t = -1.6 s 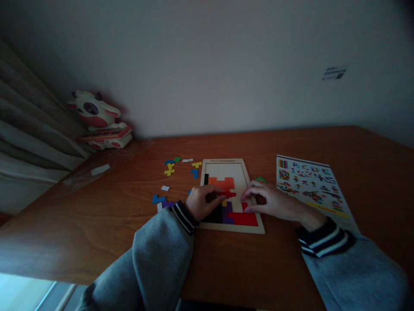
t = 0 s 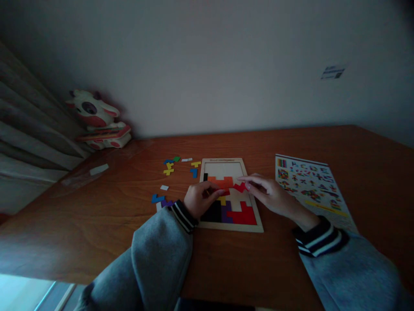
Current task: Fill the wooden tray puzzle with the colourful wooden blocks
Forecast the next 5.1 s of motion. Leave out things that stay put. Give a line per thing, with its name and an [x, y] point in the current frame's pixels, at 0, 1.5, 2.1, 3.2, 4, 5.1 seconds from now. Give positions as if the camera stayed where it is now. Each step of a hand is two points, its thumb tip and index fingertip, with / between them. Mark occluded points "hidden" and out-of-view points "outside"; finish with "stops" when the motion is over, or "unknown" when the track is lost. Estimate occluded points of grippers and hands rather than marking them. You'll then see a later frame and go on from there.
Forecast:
red wooden block: [240, 187] [243, 197] hidden [243, 200] stops
red wooden block: [222, 192] [219, 185] [226, 189] [247, 181] [243, 180] [241, 189]
left hand: [223, 192]/[219, 193] [217, 188]/[217, 187] [224, 191]/[220, 192] [223, 196]/[226, 194] stops
right hand: [245, 187]/[236, 183] [239, 192]/[229, 185] [238, 193]/[231, 187] [251, 177]/[248, 175] [247, 183]/[239, 176] [249, 191]/[237, 186]

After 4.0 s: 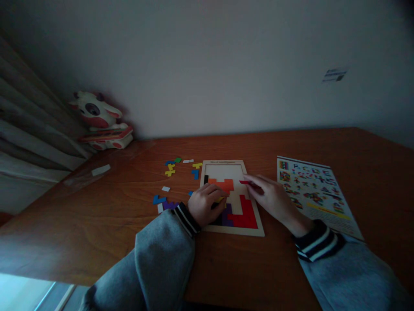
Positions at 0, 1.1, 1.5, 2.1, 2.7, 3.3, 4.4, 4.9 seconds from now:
red wooden block: [245, 182] [243, 191] [243, 194] [244, 193] [245, 193] [245, 194] [244, 197] [244, 197]
larger green wooden block: [262, 181] [262, 181] [262, 181] [262, 181] [262, 181] [262, 181] [262, 188] [264, 190]
left hand: [225, 199]/[229, 198] [225, 201]/[228, 198] [225, 201]/[228, 198] [224, 200]/[227, 197] [220, 195]/[226, 192] [220, 197]/[224, 194] [220, 200]/[222, 198] [199, 176]/[201, 172]
right hand: [249, 186]/[240, 178] [251, 193]/[239, 188] [253, 198]/[237, 189] [241, 194]/[237, 187] [242, 194]/[238, 190] [245, 189]/[242, 190] [260, 192]/[256, 185] [264, 194]/[260, 187]

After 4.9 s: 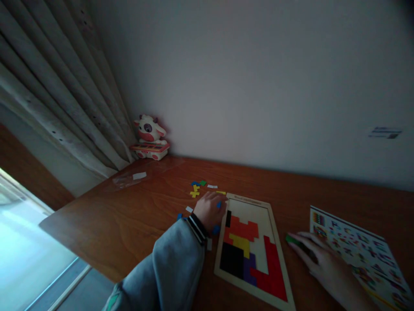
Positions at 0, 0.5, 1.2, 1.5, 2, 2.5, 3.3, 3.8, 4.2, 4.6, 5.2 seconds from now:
larger green wooden block: [292, 241] [296, 240] [296, 240] [294, 239] [272, 225] [259, 239] [276, 226] [276, 225] [276, 226] [278, 225] [279, 224]
small green wooden block: [203, 183] [203, 182] [225, 205] [234, 215] [239, 223] [252, 236] [269, 223] stops
left hand: [224, 204]/[226, 201] [207, 184]/[205, 182] [224, 208]/[224, 203] [237, 217]/[234, 212] [241, 226]/[239, 218] [252, 242]/[254, 233] [201, 239]/[195, 210] [210, 196]/[205, 183] [208, 220]/[206, 201] [225, 194]/[225, 185] [210, 239]/[212, 211]
right hand: [293, 245]/[287, 235] [295, 244]/[293, 233] [293, 243]/[290, 232] [291, 243]/[287, 232] [270, 229]/[267, 219] [256, 244]/[248, 234] [271, 229]/[271, 221] stops

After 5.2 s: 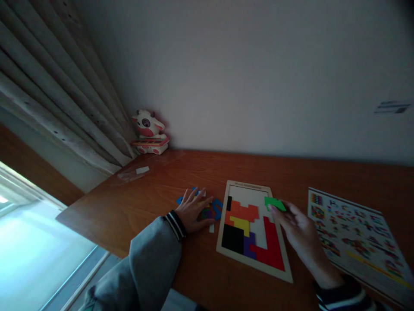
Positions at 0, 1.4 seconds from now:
larger green wooden block: [277, 205] [289, 213]
small green wooden block: [270, 202] [282, 210]
left hand: [212, 222]/[213, 198] [217, 221]/[217, 208]
right hand: [272, 207]/[272, 202] [285, 212]/[283, 203]

